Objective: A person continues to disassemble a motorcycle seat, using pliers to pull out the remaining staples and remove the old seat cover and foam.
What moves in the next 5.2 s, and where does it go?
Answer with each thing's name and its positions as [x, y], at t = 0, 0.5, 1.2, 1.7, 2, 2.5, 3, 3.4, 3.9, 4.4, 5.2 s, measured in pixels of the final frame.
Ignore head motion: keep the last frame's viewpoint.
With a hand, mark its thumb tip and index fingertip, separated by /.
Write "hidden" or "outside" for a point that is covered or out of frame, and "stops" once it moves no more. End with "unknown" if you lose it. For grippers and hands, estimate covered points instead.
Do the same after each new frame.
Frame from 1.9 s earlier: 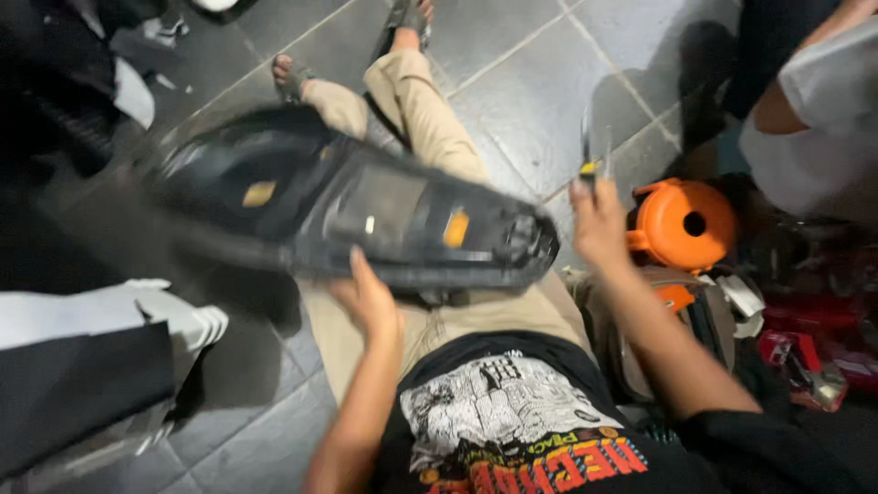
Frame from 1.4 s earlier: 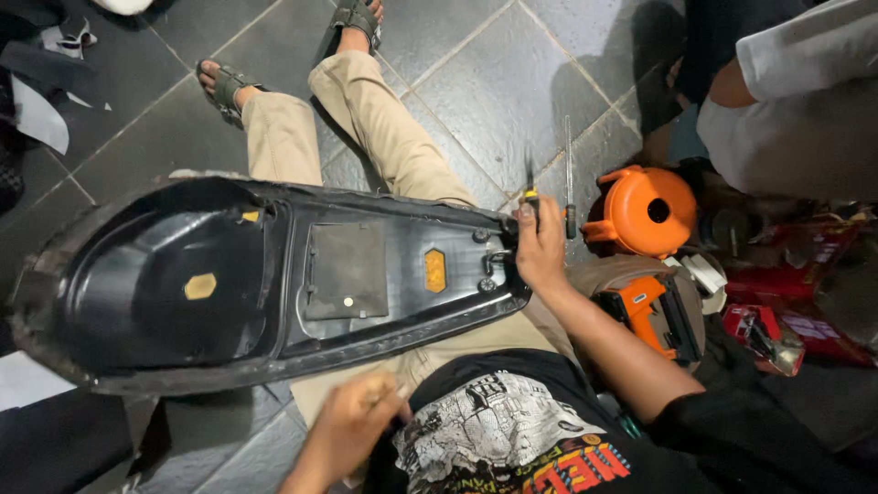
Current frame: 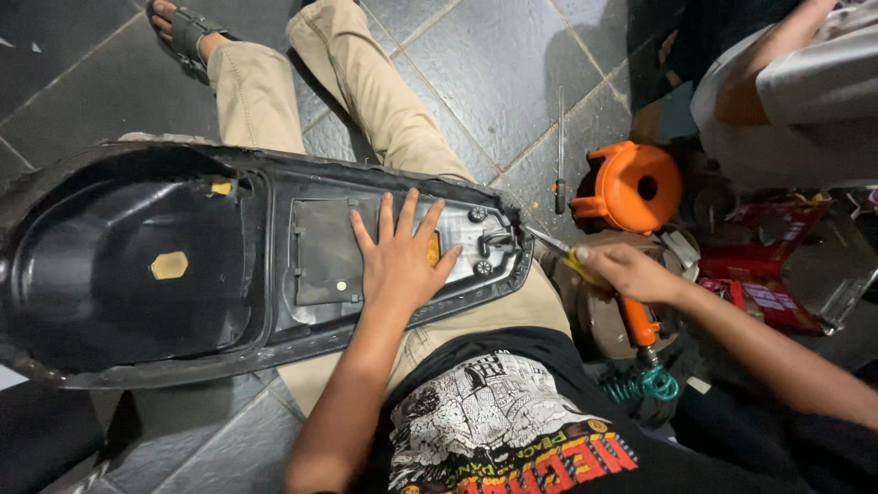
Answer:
yellow-handled needle-nose pliers: [573, 257] [572, 253] [578, 267] [573, 272] [576, 284] [574, 288] [575, 274] [575, 277] [573, 267] [565, 283] [559, 296]
right hand: [582, 268]/[584, 300] [575, 269]/[594, 271] [581, 272]/[599, 294] [575, 299]/[592, 284] [580, 289]/[599, 328] [583, 292]/[602, 315] [580, 302]/[595, 290] [582, 304]/[595, 300] [582, 298]/[587, 281] [565, 317]/[588, 297] [560, 325]/[578, 315]

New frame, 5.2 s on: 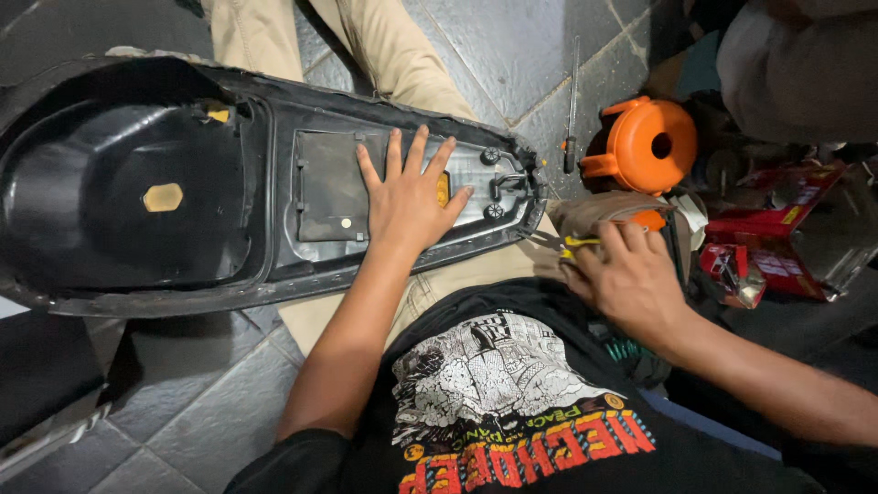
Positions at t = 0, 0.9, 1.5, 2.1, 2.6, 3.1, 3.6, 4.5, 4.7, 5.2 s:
black motorcycle seat: [269, 188] [267, 183] [266, 183] [268, 182] [266, 181] [263, 179] [292, 175] [329, 189] stops
yellow-handled needle-nose pliers: [569, 247] [552, 255] [545, 253] [524, 252] [505, 256] [463, 216] [491, 125] [559, 131] [554, 150] [552, 140]
left hand: [468, 199]/[452, 148] [467, 195]/[448, 146] [468, 195]/[449, 146] [469, 191]/[451, 145] [466, 190]/[449, 145] [394, 163]/[402, 139] [290, 316]/[235, 301] [404, 302]/[374, 305] stops
right hand: [568, 276]/[588, 266] [561, 246]/[582, 281] [551, 239]/[559, 270] [532, 240]/[547, 283] [512, 257]/[532, 275] [469, 243]/[479, 232] [496, 150]/[506, 144] [554, 151]/[577, 141] [561, 158]/[590, 176] [557, 130]/[568, 168]

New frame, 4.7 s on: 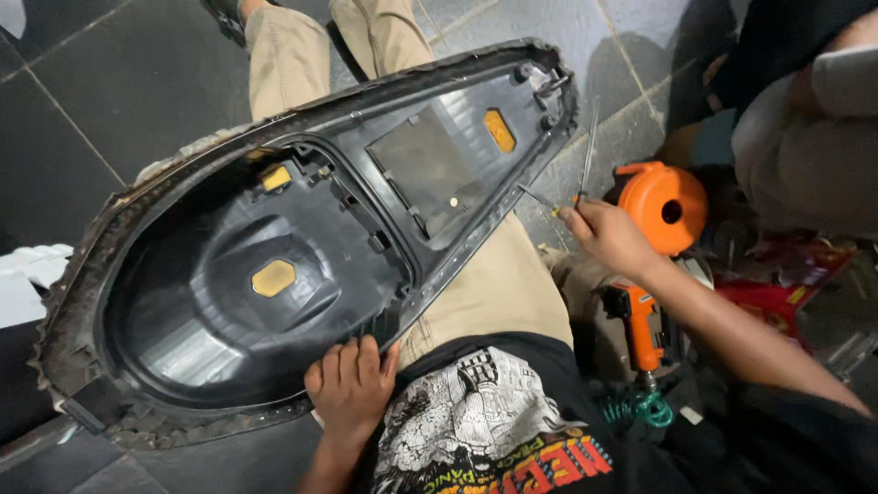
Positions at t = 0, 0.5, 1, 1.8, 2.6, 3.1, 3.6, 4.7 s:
yellow-handled needle-nose pliers: [558, 211] [558, 201] [559, 192] [551, 213] [542, 225] [542, 220] [537, 220] [535, 239]
right hand: [565, 220]/[591, 239] [563, 193]/[571, 228] [553, 218]/[578, 209] [562, 202]/[565, 240] [542, 244]/[559, 247] [539, 241]/[555, 244] [528, 241]/[548, 239] [540, 255]/[566, 270]

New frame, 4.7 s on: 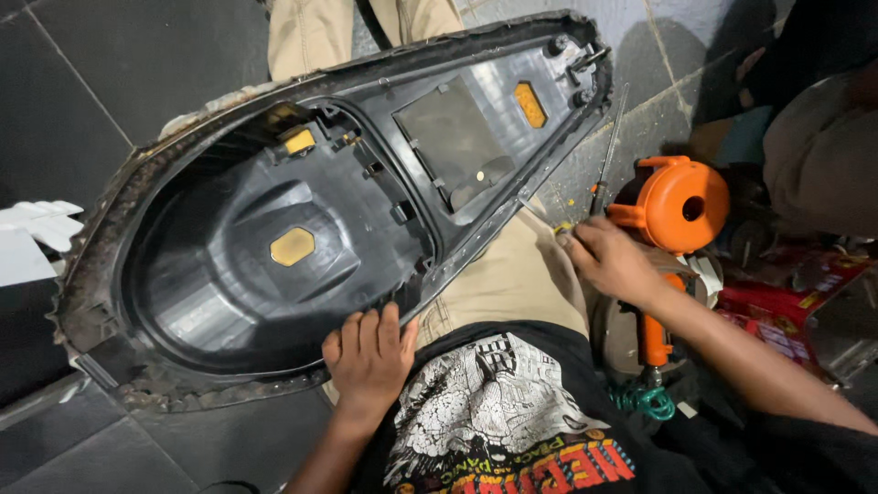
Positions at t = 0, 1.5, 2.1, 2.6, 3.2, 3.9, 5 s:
black motorcycle seat: [361, 199] [357, 201] [357, 206] [353, 204] [352, 203] [351, 197] [372, 140]
yellow-handled needle-nose pliers: [560, 231] [535, 241] [524, 250] [510, 262] [493, 261] [498, 269] [534, 180]
left hand: [417, 322]/[392, 315] [418, 326]/[396, 310] [416, 334]/[396, 310] [411, 333]/[393, 308] [413, 322]/[395, 300] [405, 303]/[386, 277] [409, 258]/[403, 248]
right hand: [564, 247]/[589, 264] [538, 263]/[556, 262] [533, 265]/[546, 275] [518, 258]/[530, 283] [500, 286]/[512, 274] [511, 259]/[518, 300] [532, 204]/[553, 211]

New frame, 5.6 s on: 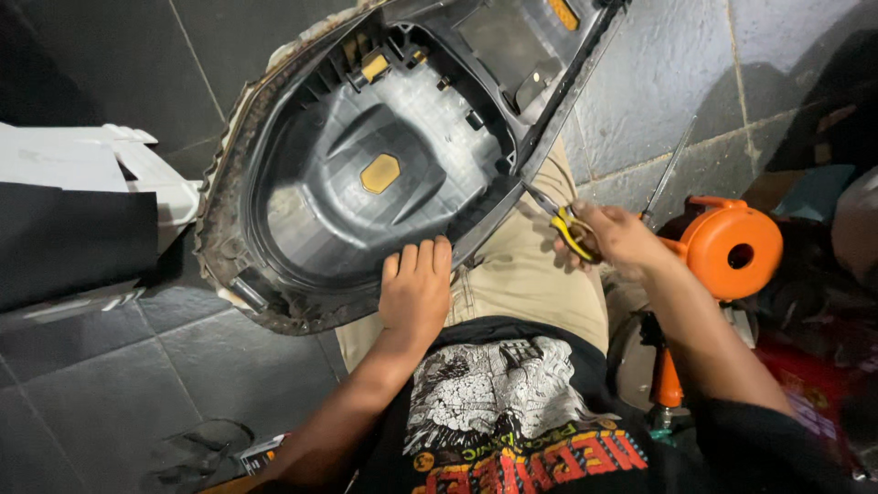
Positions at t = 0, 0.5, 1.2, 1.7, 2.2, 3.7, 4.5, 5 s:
yellow-handled needle-nose pliers: [562, 220] [543, 225] [543, 265] [522, 236] [538, 281] [526, 287] [527, 254] [533, 267]
left hand: [441, 263]/[440, 252] [439, 260]/[439, 246] [438, 254]/[436, 242] [441, 258]/[439, 248] [435, 254]/[434, 238] [404, 269]/[408, 261] [425, 264]/[424, 272] [429, 262]/[428, 273]
right hand: [571, 211]/[561, 247] [542, 255]/[566, 255] [558, 266]/[563, 299] [527, 267]/[543, 261] [548, 277]/[548, 315] [544, 286]/[564, 318] [529, 286]/[553, 289] [543, 268]/[564, 297]

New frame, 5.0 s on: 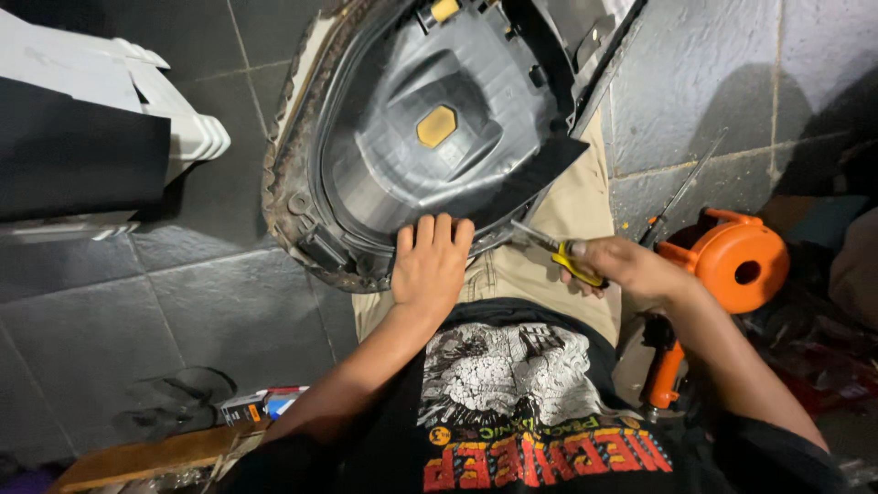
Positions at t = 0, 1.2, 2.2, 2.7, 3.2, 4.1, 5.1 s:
black motorcycle seat: [480, 77] [471, 69] [467, 59] [481, 54] [480, 73] [469, 77] [481, 62]
yellow-handled needle-nose pliers: [562, 252] [521, 257] [576, 162] [599, 219] [596, 230] [595, 260] [601, 242]
left hand: [458, 232]/[455, 244] [461, 262]/[457, 221] [434, 230]/[359, 221] [449, 227]/[378, 201] [448, 235]/[368, 214] [438, 237]/[370, 213] [441, 225]/[373, 200]
right hand: [574, 255]/[590, 287] [533, 268]/[544, 287] [583, 176]/[568, 199] [588, 241]/[606, 250] [604, 239]/[603, 268] [596, 287]/[608, 297] [595, 270]/[614, 272]

